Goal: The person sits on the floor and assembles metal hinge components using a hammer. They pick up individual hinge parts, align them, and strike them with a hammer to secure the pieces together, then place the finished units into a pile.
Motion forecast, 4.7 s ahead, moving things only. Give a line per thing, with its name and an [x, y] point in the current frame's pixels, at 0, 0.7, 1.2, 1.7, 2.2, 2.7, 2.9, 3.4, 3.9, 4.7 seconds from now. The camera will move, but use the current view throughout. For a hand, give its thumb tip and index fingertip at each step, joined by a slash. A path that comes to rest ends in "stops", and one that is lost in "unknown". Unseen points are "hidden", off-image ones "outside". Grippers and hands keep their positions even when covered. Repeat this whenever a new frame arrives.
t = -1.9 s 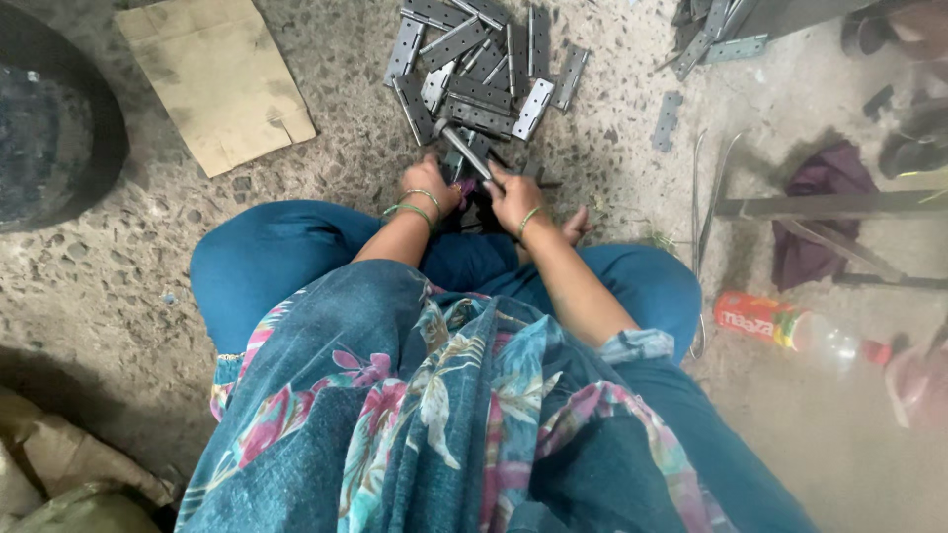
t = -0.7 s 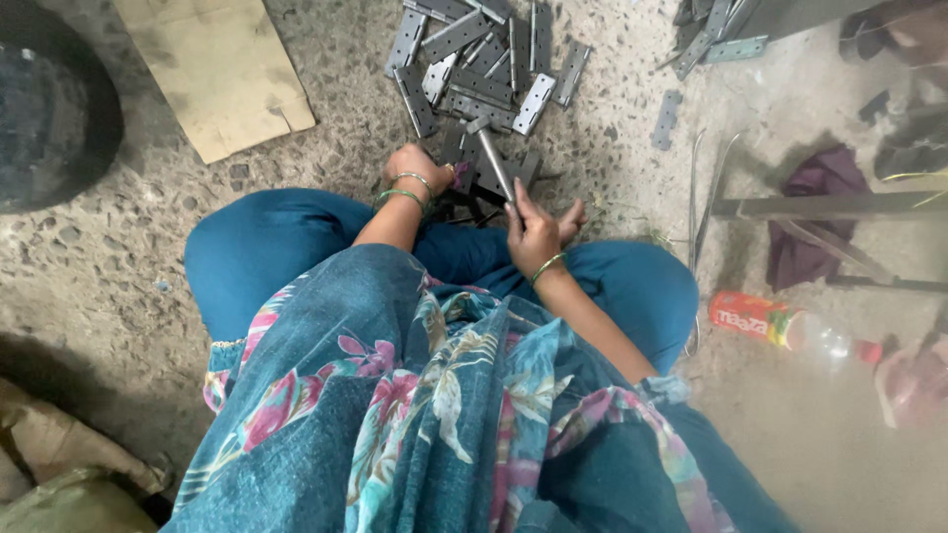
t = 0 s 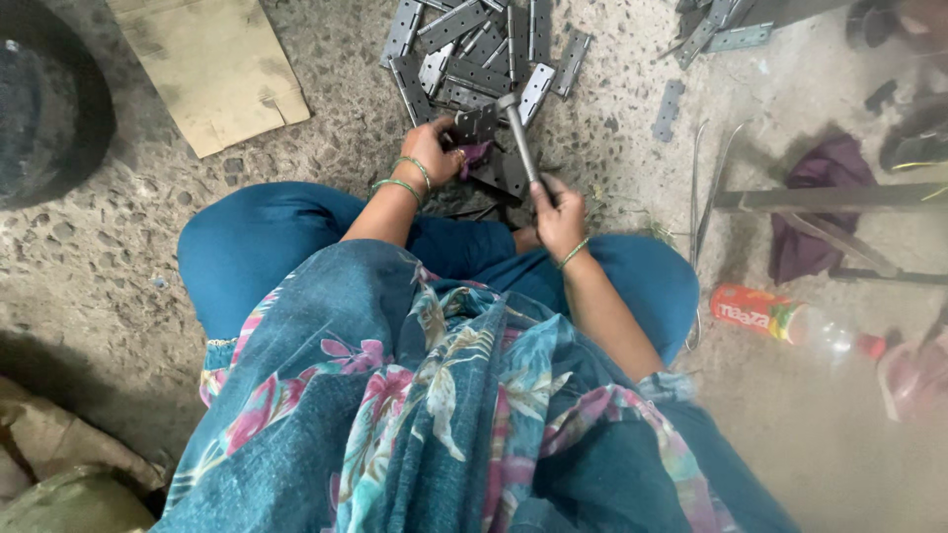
large steel bolt used as hammer: [524, 148] [542, 139] [517, 140] [559, 117] [552, 105] [557, 108] [563, 112] [514, 136] [504, 136] [541, 125]
steel hinge: [472, 126] [475, 145] [466, 134] [278, 66] [290, 73] stops
steel hinge: [410, 90] [410, 90] [410, 90] [410, 90] [416, 78] [454, 80] [481, 138] [483, 139] [479, 144] [454, 126]
left hand: [460, 154]/[456, 130] [463, 159]/[463, 141] [456, 149]/[455, 127] [271, 49]/[264, 63] [447, 101]/[393, 59] [453, 99]/[444, 77] [472, 158]/[467, 142] [480, 157]/[475, 143] [475, 168]/[467, 154] [455, 143]/[451, 131]
right hand: [533, 186]/[534, 179] [538, 189]/[539, 172] [528, 180]/[532, 180] [561, 152]/[545, 163] [551, 146]/[543, 155] [558, 146]/[546, 156] [558, 163]/[569, 159] [516, 173]/[527, 173] [511, 169]/[519, 177] [540, 158]/[540, 166]

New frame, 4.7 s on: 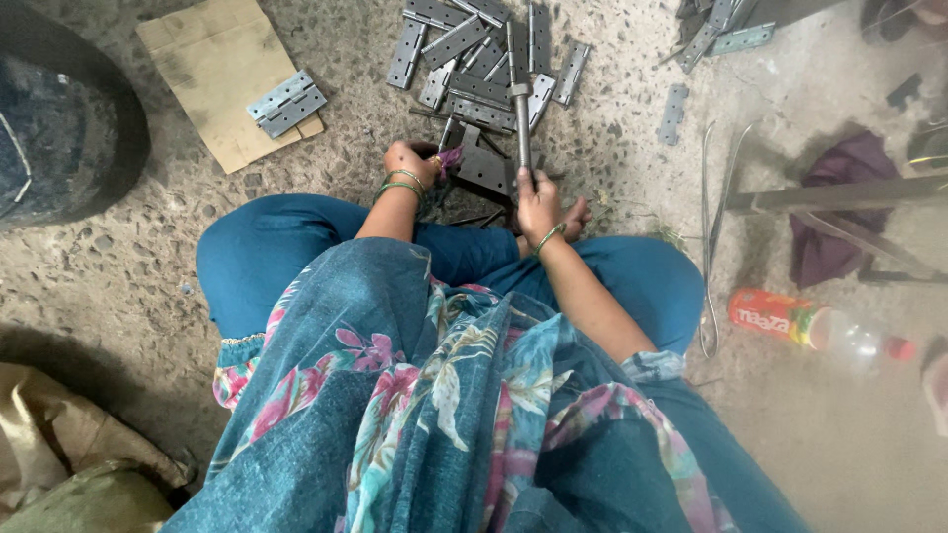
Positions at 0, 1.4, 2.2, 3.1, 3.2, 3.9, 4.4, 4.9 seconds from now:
large steel bolt used as hammer: [523, 133] [472, 123] [530, 142] [491, 98] [490, 104] [465, 122] [471, 120] [480, 158]
U-shaped steel anvil block: [487, 166] [487, 166] [487, 166] [452, 127] stops
steel hinge: [444, 139] [468, 145] [471, 144] [412, 100] [413, 104] [424, 116] [433, 118] [432, 116]
left hand: [442, 155]/[438, 144] [459, 163]/[457, 149] [466, 177]/[462, 155] [417, 140]/[408, 116] [420, 141]/[411, 118] [443, 158]/[433, 124] [428, 125]/[391, 104] [432, 138]/[395, 106]
right hand: [523, 165]/[526, 173] [499, 174]/[502, 142] [520, 170]/[540, 176] [487, 139]/[495, 141] [487, 145]/[495, 150] [474, 149]/[487, 152] [484, 150]/[496, 154] [499, 184]/[512, 185]

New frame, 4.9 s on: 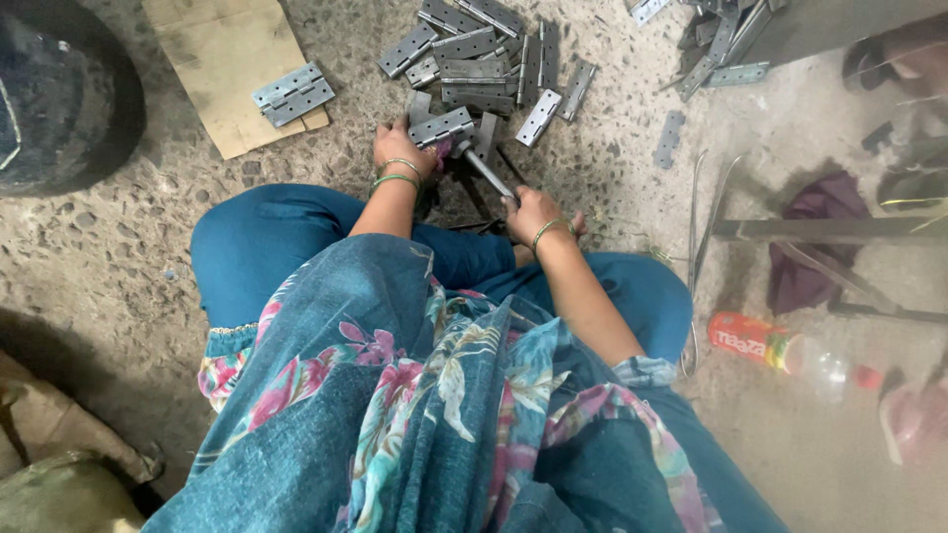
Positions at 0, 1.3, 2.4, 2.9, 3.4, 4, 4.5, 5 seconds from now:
large steel bolt used as hammer: [487, 173] [496, 146] [484, 123] [536, 96] [537, 84] [548, 89] stops
steel hinge: [441, 127] [444, 142] [436, 132] [361, 86] [385, 102] stops
steel hinge: [474, 73] [474, 73] [474, 73] [474, 73] [474, 73] [474, 73] [546, 7] [535, 76]
left hand: [440, 150]/[406, 115] [446, 149]/[402, 142] [445, 108]/[440, 126] [387, 93]/[362, 110] [464, 79]/[443, 50] [501, 91]/[464, 50] [479, 80]/[470, 65] [468, 117]/[467, 92]
right hand: [505, 200]/[516, 202] [509, 174]/[522, 180] [497, 160]/[498, 168] [541, 139]/[539, 153] [545, 129]/[545, 140] [554, 136]/[552, 153] stops

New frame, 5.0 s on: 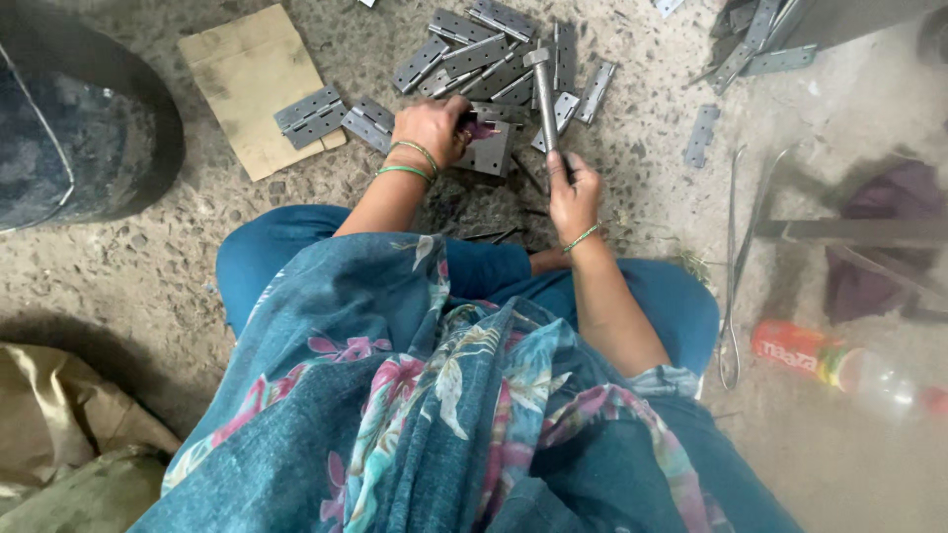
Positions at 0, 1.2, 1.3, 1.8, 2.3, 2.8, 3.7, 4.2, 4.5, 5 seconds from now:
large steel bolt used as hammer: [547, 107] [480, 141] [483, 135] [487, 137] [594, 95] [578, 99] [574, 109] [505, 129] [543, 122] [521, 132]
steel hinge: [471, 118] [462, 137] [464, 135] [460, 134] [348, 101] [355, 123] stops
steel hinge: [502, 114] [502, 114] [502, 114] [502, 114] [502, 114] [498, 115] [463, 137] [471, 136] [470, 136] [500, 151]
left hand: [465, 134]/[463, 110] [474, 150]/[469, 120] [472, 152]/[468, 121] [473, 147]/[466, 121] [373, 98]/[315, 73] [493, 114]/[494, 102] [468, 145]/[463, 121] [477, 141]/[468, 112] [491, 139]/[473, 111] [492, 156]/[496, 128]
right hand: [552, 155]/[548, 171] [495, 176]/[504, 183] [499, 177]/[503, 186] [504, 175]/[507, 187] [590, 140]/[575, 158] [579, 146]/[566, 162] [575, 164]/[565, 175] [517, 177]/[523, 178] [508, 178]/[534, 169] [505, 194]/[522, 172]

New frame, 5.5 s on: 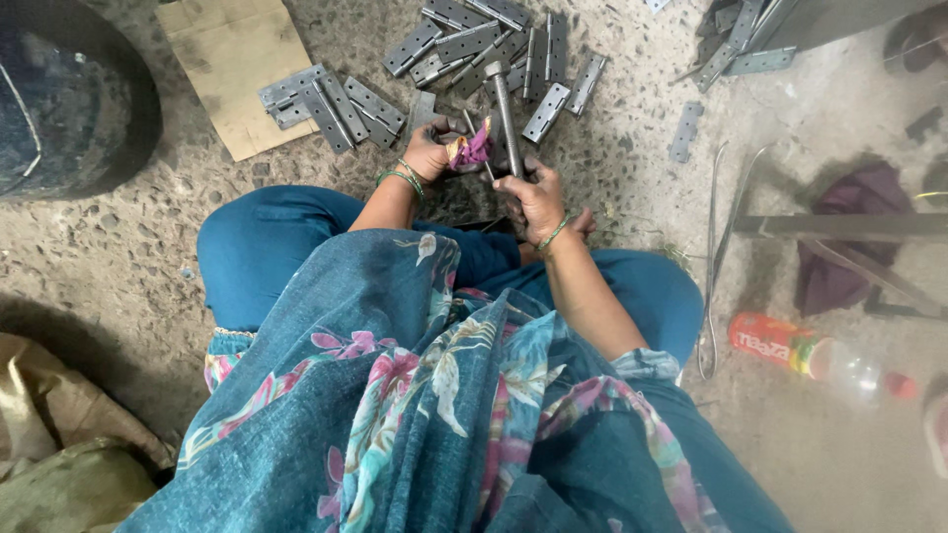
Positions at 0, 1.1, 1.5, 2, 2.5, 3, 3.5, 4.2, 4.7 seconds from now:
large steel bolt used as hammer: [508, 123] [473, 136] [477, 135] [487, 124] [486, 148] [490, 162] [483, 157] [571, 91] [546, 82]
steel hinge: [477, 145] [453, 139] [455, 134] [458, 130] [452, 132] [447, 126] [429, 112] [380, 106] [380, 106]
left hand: [478, 145]/[471, 124] [455, 155]/[445, 143] [458, 152]/[446, 139] [457, 153]/[444, 146] [453, 151]/[444, 142] [450, 149]/[417, 119] [429, 134]/[395, 128] [476, 88]/[466, 49] [485, 79]/[480, 58]
right hand: [499, 183]/[506, 171] [488, 165]/[498, 166] [487, 167]/[498, 174] [494, 159]/[505, 164] [496, 176]/[508, 184] [506, 193]/[520, 197] [499, 184]/[514, 185] [572, 133]/[579, 147] [553, 127]/[556, 139]

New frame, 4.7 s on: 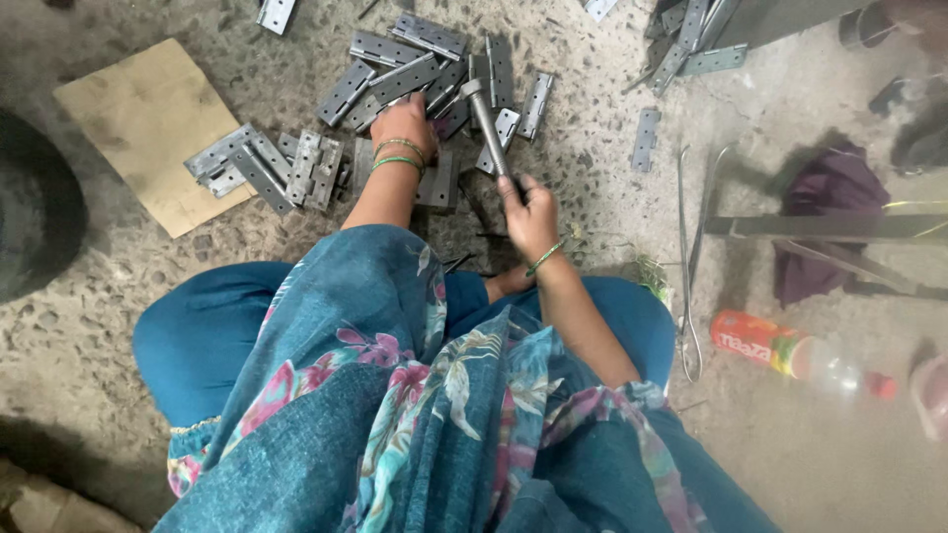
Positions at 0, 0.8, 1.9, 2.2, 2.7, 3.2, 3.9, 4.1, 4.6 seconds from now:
large steel bolt used as hammer: [489, 133] [441, 186] [461, 168] [475, 162] [488, 153] [487, 171] [450, 182] [475, 157] [570, 119]
steel hinge: [438, 92] [414, 183] [411, 173] [419, 167] [407, 164] [410, 177] [405, 174] [367, 145] [325, 166]
left hand: [429, 125]/[420, 104] [404, 203]/[395, 195] [406, 204]/[399, 190] [424, 206]/[408, 148] [410, 180]/[393, 152] [422, 184]/[400, 154] [418, 187]/[388, 154] [377, 163]/[350, 138] [417, 150]/[398, 107]
right hand: [502, 180]/[508, 187] [452, 222]/[460, 216] [469, 203]/[478, 209] [486, 201]/[495, 210] [497, 194]/[500, 207] [493, 227]/[496, 221] [464, 214]/[472, 221] [488, 201]/[494, 209] [566, 171]/[552, 184]

